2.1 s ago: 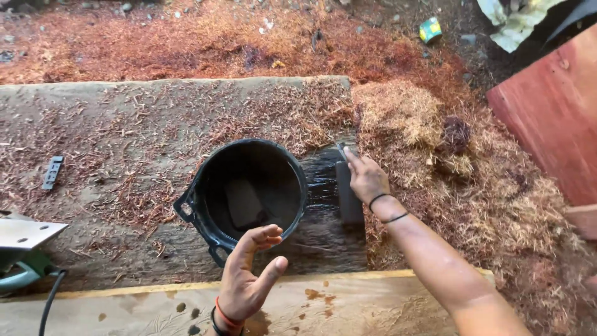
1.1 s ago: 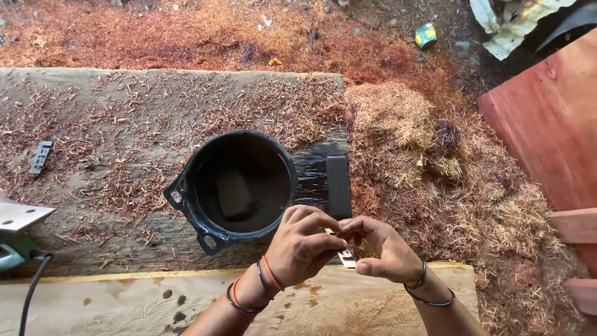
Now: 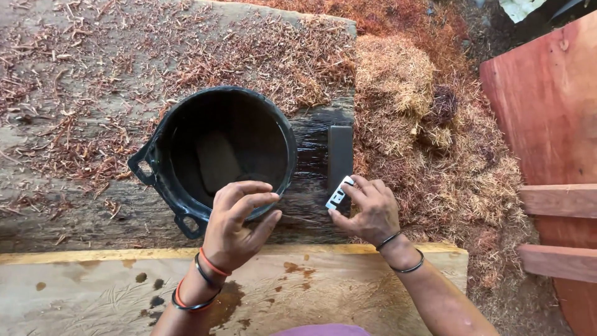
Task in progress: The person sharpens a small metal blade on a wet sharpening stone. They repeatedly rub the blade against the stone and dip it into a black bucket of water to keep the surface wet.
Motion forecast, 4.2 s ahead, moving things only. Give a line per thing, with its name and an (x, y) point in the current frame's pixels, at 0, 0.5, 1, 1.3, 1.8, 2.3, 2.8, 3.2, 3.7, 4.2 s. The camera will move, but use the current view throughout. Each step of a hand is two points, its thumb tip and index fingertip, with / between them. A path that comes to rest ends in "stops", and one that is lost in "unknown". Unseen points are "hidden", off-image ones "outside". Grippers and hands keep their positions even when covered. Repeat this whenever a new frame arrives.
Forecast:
slotted metal planer blade: (340, 193) (347, 157) (340, 190) (342, 171) (346, 141) (339, 172) (336, 176) (335, 175) (344, 129) (330, 252)
left hand: (277, 214)/(274, 200) (270, 210)/(264, 191) (268, 134)/(257, 132) (360, 173)/(356, 168) (290, 172)/(283, 148) (243, 191)/(233, 170) (239, 205)/(229, 182) (247, 208)/(238, 184) (256, 216)/(247, 192) (298, 252)/(310, 225)
right hand: (332, 211)/(345, 186) (338, 172)/(351, 152) (332, 206)/(348, 184) (333, 198)/(348, 181) (338, 152)/(354, 141) (331, 188)/(343, 168) (330, 187)/(342, 170) (328, 192)/(340, 172) (333, 147)/(353, 124) (315, 291)/(374, 244)

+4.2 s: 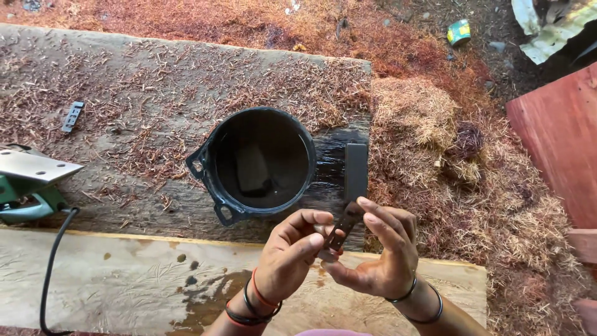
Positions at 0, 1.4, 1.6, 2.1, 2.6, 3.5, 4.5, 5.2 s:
slotted metal planer blade: (340, 231) (329, 254) (327, 256) (323, 263) (320, 267) (356, 252) (327, 276) (333, 280)
left hand: (316, 235)/(327, 216) (315, 239)/(325, 230) (317, 238)/(326, 231) (316, 238)/(327, 230) (314, 233)/(326, 232) (334, 267)/(331, 250) (323, 248)/(332, 247) (331, 254)/(335, 256)
right hand: (326, 260)/(371, 213) (317, 284)/(357, 236) (315, 289)/(354, 237) (314, 295)/(347, 243) (312, 300)/(344, 245) (402, 246)/(341, 244) (346, 277)/(334, 231) (344, 275)/(337, 239)

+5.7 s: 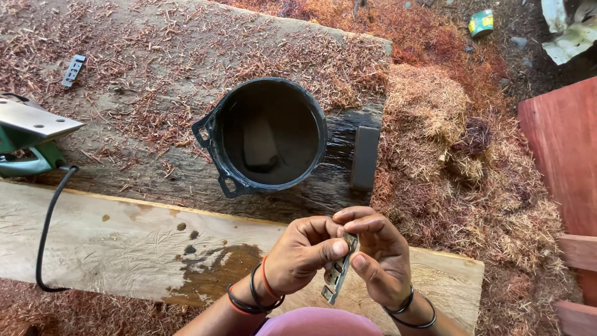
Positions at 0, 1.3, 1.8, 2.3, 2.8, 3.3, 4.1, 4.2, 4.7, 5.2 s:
slotted metal planer blade: (340, 267) (339, 268) (336, 266) (334, 258) (360, 254) (433, 235) (421, 227) (423, 225) (425, 212) (415, 188)
small gray-green whetstone: (259, 141) (259, 141) (259, 141) (259, 141) (259, 141) (274, 132) (298, 117) (333, 125) (370, 147) (367, 149)
left hand: (341, 244)/(344, 244) (340, 241)/(343, 243) (336, 238)/(339, 239) (327, 228)/(333, 230) (338, 218)/(345, 222) (262, 130)/(217, 102) (298, 132)/(267, 126) (335, 142)/(299, 129) (372, 164)/(342, 136) (372, 168)/(339, 136)
right hand: (358, 257)/(349, 228) (361, 256)/(348, 229) (349, 269)/(346, 226) (325, 303)/(346, 216) (348, 295)/(365, 216) (433, 269)/(436, 210) (428, 253)/(417, 205) (430, 250)/(419, 204) (425, 234)/(426, 198) (413, 203)/(419, 178)

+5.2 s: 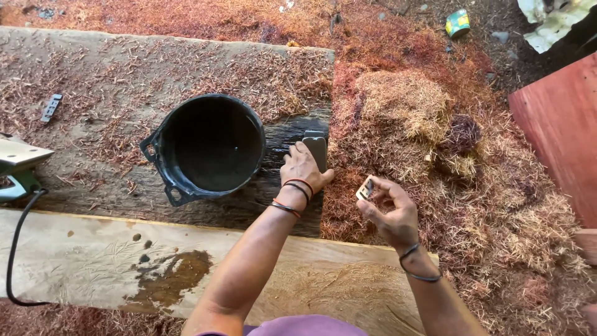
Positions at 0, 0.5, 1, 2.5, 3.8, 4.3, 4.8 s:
slotted metal planer blade: (366, 189) (312, 165) hidden (312, 184) (321, 155) (317, 179) (317, 165)
small gray-green whetstone: (315, 155) (301, 159) stops
left hand: (332, 174)/(298, 146) (217, 141)/(196, 135) (319, 157)/(320, 156) (231, 171)/(230, 150) (220, 173)/(213, 157) (222, 181)/(214, 163) (226, 189)/(219, 171)
right hand: (361, 203)/(373, 179) (306, 181)/(316, 157) (308, 171)/(319, 157) (305, 190)/(315, 172) (311, 179)/(328, 160) (307, 191)/(321, 169) (310, 174)/(327, 159)

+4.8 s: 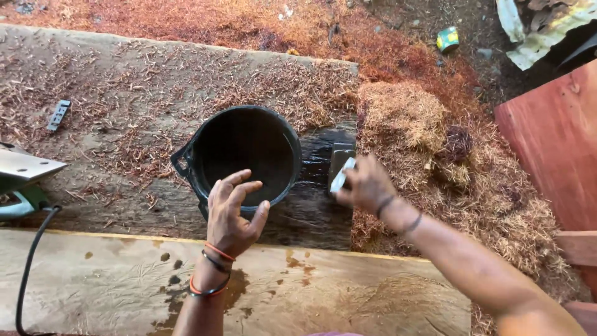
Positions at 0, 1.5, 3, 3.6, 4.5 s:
slotted metal planer blade: (342, 175) (345, 180) (333, 196) (333, 198) (339, 196)
left hand: (264, 204)/(257, 185) (265, 216)/(256, 195) (276, 220)/(267, 198) stops
right hand: (336, 184)/(351, 170) (338, 192)/(353, 171) (327, 200)/(339, 184) (328, 200)/(340, 189) (332, 203)/(345, 185)

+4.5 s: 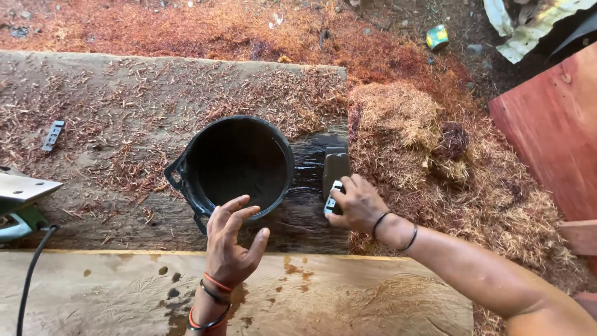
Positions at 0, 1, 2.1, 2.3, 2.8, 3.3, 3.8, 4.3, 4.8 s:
slotted metal planer blade: (333, 199) (341, 167) (328, 197) (326, 190) (342, 164) (341, 179) (337, 183) (334, 169) (331, 180)
right hand: (327, 207)/(339, 188) (332, 191)/(347, 172) (322, 213)/(332, 189) (322, 198)/(336, 185) (332, 181)/(347, 169) (332, 199)/(347, 182) (334, 188)/(349, 178) (326, 187)/(343, 173) (323, 202)/(338, 187)

